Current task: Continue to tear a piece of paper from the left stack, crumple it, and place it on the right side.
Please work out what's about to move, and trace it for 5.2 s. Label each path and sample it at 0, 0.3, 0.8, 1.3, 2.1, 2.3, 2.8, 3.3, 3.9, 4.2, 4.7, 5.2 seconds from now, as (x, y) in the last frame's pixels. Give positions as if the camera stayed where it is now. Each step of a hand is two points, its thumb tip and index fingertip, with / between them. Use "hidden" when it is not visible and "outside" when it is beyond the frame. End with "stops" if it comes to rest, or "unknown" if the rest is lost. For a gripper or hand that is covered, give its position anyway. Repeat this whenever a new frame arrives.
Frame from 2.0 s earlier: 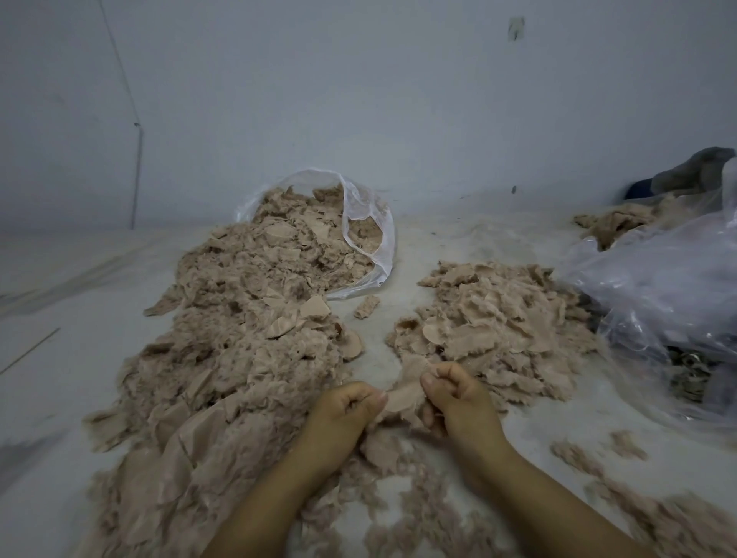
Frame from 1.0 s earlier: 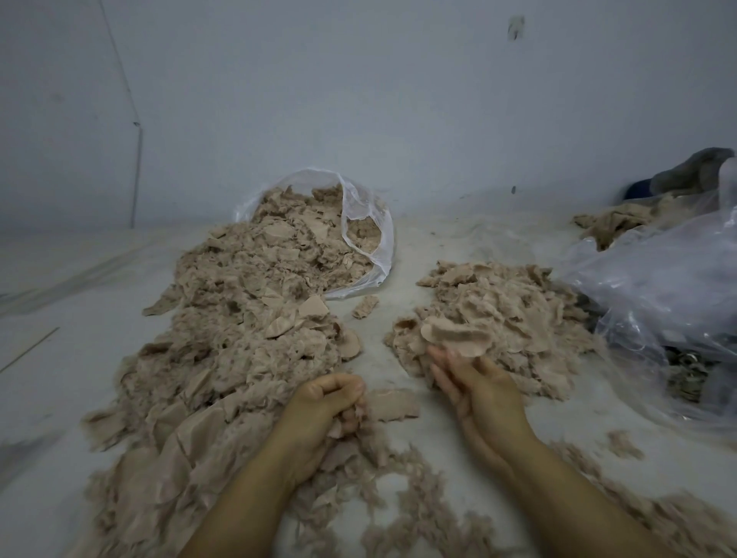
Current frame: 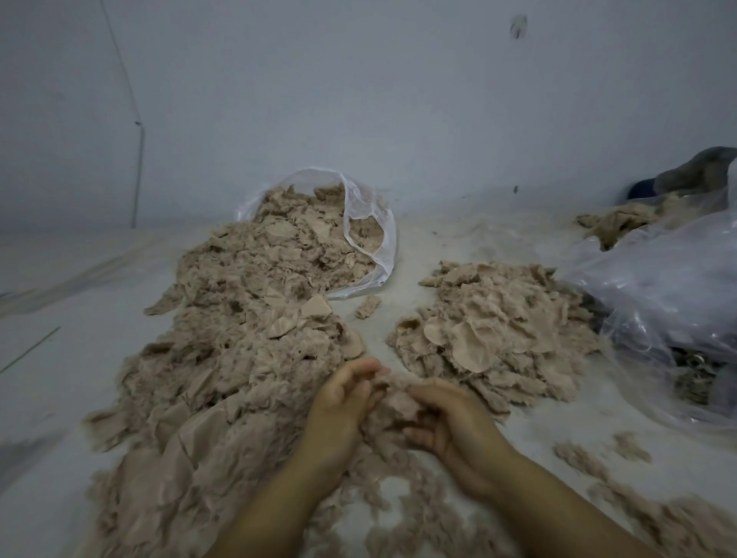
beige paper scrap: (398, 400) (397, 401) (399, 402) (407, 400) (398, 379) (398, 379) (398, 379) (398, 379) (398, 379) (398, 379) (398, 379) hidden
beige paper scrap: hidden hidden hidden hidden hidden (397, 422) (378, 418) (389, 415) (358, 405) (388, 452) (425, 371) (411, 376)
left hand: (374, 382)/(383, 363) (385, 393)/(396, 411) (375, 371)/(375, 408) (339, 358)/(350, 384) (370, 374)/(375, 382) (384, 410)/(375, 436) (360, 393)/(349, 423) (406, 416)/(404, 410) (349, 373)/(369, 391) (388, 397)/(381, 406) (350, 395)/(353, 385) (352, 413)/(361, 404)
right hand: (401, 393)/(403, 395) (406, 394)/(394, 383) (415, 380)/(409, 381) (408, 387)/(401, 394) (391, 412)/(396, 422) (401, 397)/(404, 405) (387, 413)/(402, 427) (407, 411)/(396, 409) (386, 456)/(384, 426) (377, 425)/(385, 427) (410, 381)/(403, 395) (355, 424)/(365, 437)

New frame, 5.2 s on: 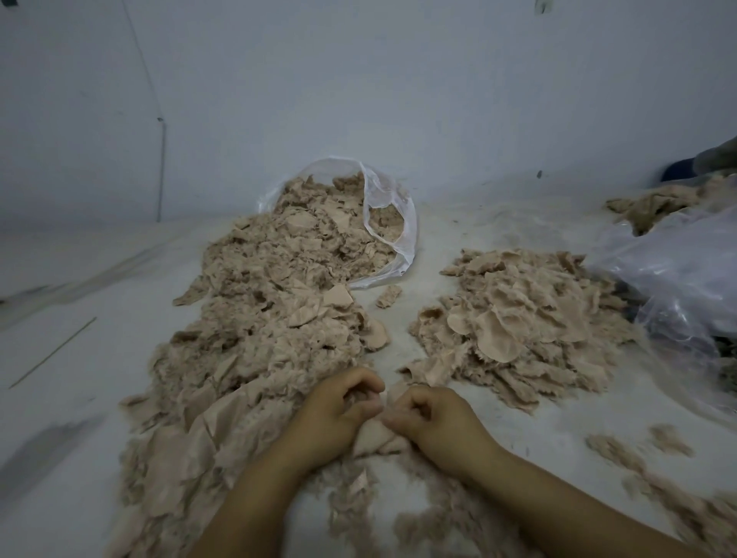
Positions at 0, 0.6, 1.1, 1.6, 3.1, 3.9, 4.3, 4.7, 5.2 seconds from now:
beige paper scrap: (378, 435) (390, 414) (364, 398) (400, 414) hidden hidden hidden hidden hidden
beige paper scrap: hidden hidden hidden hidden hidden hidden hidden (388, 409) (432, 391)
left hand: (377, 401)/(386, 392) (402, 398)/(399, 369) (360, 364)/(367, 380) (416, 408)/(400, 409) (384, 377)/(395, 382) (370, 372)/(380, 367) (343, 410)/(359, 383) (350, 401)/(371, 380) (375, 381)/(359, 405)
right hand: (380, 411)/(390, 424) (402, 391)/(400, 406) (398, 409)/(410, 409) (404, 394)/(397, 413) (408, 399)/(400, 372) (424, 460)/(399, 426) (428, 474)/(432, 517) (412, 401)/(415, 408) (431, 369)/(432, 385)

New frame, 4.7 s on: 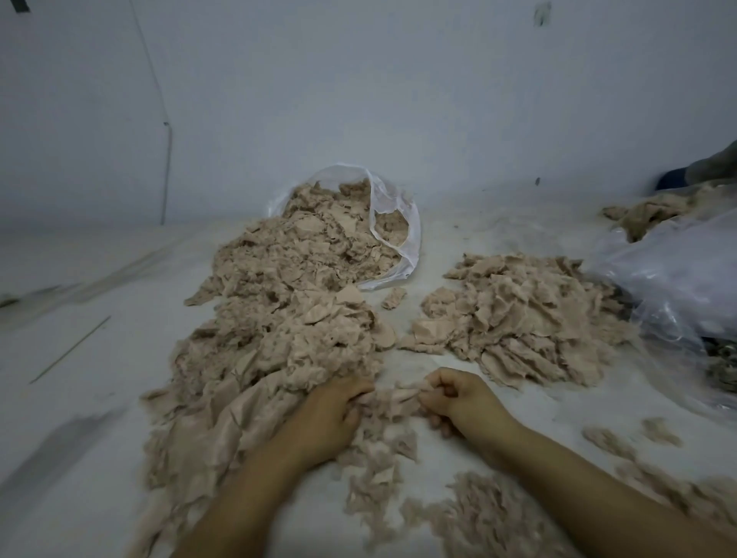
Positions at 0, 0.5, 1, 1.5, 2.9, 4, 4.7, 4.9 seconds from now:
beige paper scrap: (397, 403) (439, 386) (425, 399) (451, 339) stops
large beige paper piece: hidden hidden hidden hidden hidden (414, 417) (412, 432) (411, 428)
left hand: (361, 395)/(381, 376) (385, 377)/(370, 399) (417, 363)/(423, 385) (397, 361)/(405, 386) (325, 334)/(330, 357) (390, 366)/(395, 363) (412, 367)/(421, 378) (414, 370)/(416, 386)
right hand: (419, 395)/(423, 402) (438, 366)/(439, 380) (420, 378)/(430, 390) (465, 352)/(462, 360) (383, 357)/(379, 372) (420, 372)/(423, 382) (411, 372)/(413, 367) (434, 364)/(426, 371)

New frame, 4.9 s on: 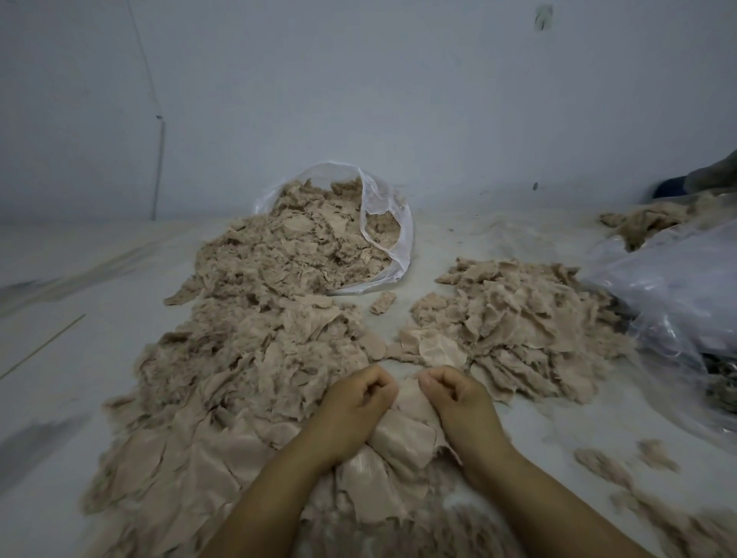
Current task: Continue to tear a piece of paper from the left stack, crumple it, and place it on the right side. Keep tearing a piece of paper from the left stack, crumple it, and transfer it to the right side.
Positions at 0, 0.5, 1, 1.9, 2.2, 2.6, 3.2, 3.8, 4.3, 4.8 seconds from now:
large beige paper piece: (391, 446) (363, 449) (365, 455) (368, 460) (349, 461) (378, 463) (385, 466) (386, 461) (383, 461) (371, 464)
beige paper scrap: hidden hidden hidden (425, 393) (429, 393) (433, 348) stops
left hand: (397, 383)/(398, 401) (372, 370)/(369, 392) (391, 378)/(363, 410) (396, 390)/(402, 408) (378, 373)/(375, 401) (391, 394)/(392, 370) (383, 384)/(388, 397) (390, 384)/(400, 394) (388, 378)/(389, 403) (376, 360)/(386, 373)
right hand: (418, 376)/(409, 384) (410, 397)/(418, 412) (406, 387)/(415, 403) (402, 393)/(406, 398) (443, 367)/(449, 383) (378, 408)/(399, 395) (393, 406)/(414, 419) (395, 400)/(397, 412) (396, 404)/(406, 375) (416, 385)/(411, 393)

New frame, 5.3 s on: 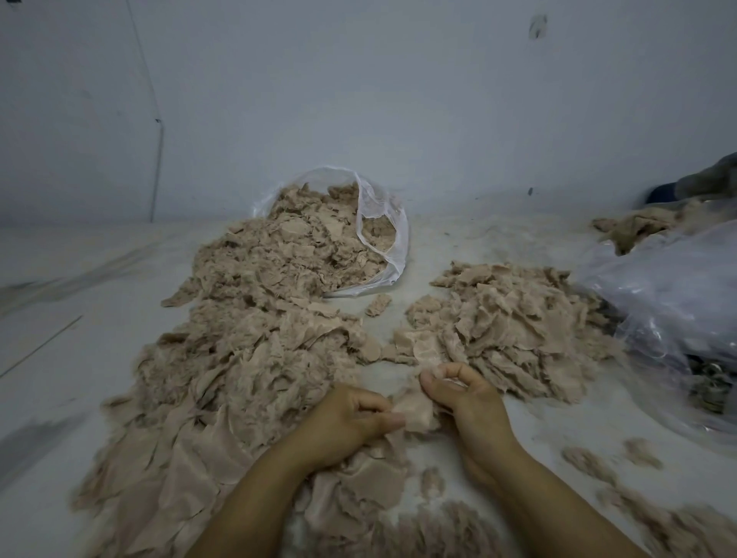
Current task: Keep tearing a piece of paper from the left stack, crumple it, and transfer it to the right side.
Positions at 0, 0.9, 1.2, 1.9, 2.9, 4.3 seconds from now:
large beige paper piece: (359, 483) (353, 450) (353, 457) (364, 455) (385, 426) (374, 452)
beige paper scrap: (416, 407) (420, 345) (420, 345) hidden hidden hidden
left hand: (406, 419)/(401, 433) (373, 413)/(364, 419) (382, 419)/(364, 427) (397, 383)/(400, 400) (358, 359)/(356, 389) (404, 399)/(403, 403)
right hand: (415, 376)/(426, 381) (378, 413)/(390, 375) (411, 375)/(418, 408) (365, 401)/(388, 416) (407, 383)/(403, 389) (402, 379)/(414, 393)

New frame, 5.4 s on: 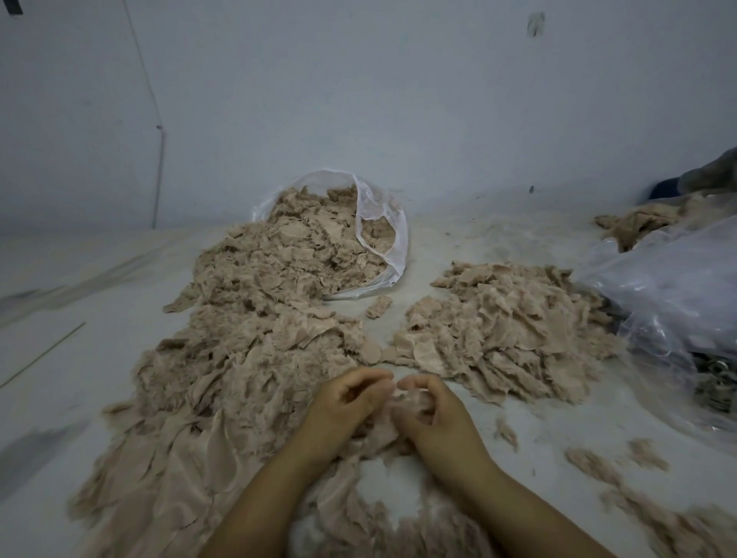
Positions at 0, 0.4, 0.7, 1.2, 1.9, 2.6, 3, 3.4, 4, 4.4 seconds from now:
large beige paper piece: (386, 428) (381, 436) (381, 449) (364, 430) (375, 418) (352, 426) (349, 426) (360, 449) (367, 450) (372, 433)
beige paper scrap: hidden hidden hidden hidden hidden (350, 377) (409, 408) (402, 400) (405, 397) (465, 357)
left hand: (395, 390)/(398, 380) (365, 379)/(366, 389) (353, 406)/(386, 409) (361, 374)/(356, 398) (406, 418)/(407, 392) (340, 362)/(349, 374) (333, 347)/(340, 381) (375, 375)/(379, 391) (403, 417)/(403, 408) (372, 388)/(381, 392)
right hand: (392, 410)/(395, 387) (397, 403)/(394, 395) (378, 427)/(384, 432) (393, 416)/(404, 423) (403, 393)/(410, 409) (398, 407)/(414, 416) (416, 381)/(427, 398) (419, 377)/(428, 389) (413, 381)/(424, 386) (467, 342)/(475, 338)

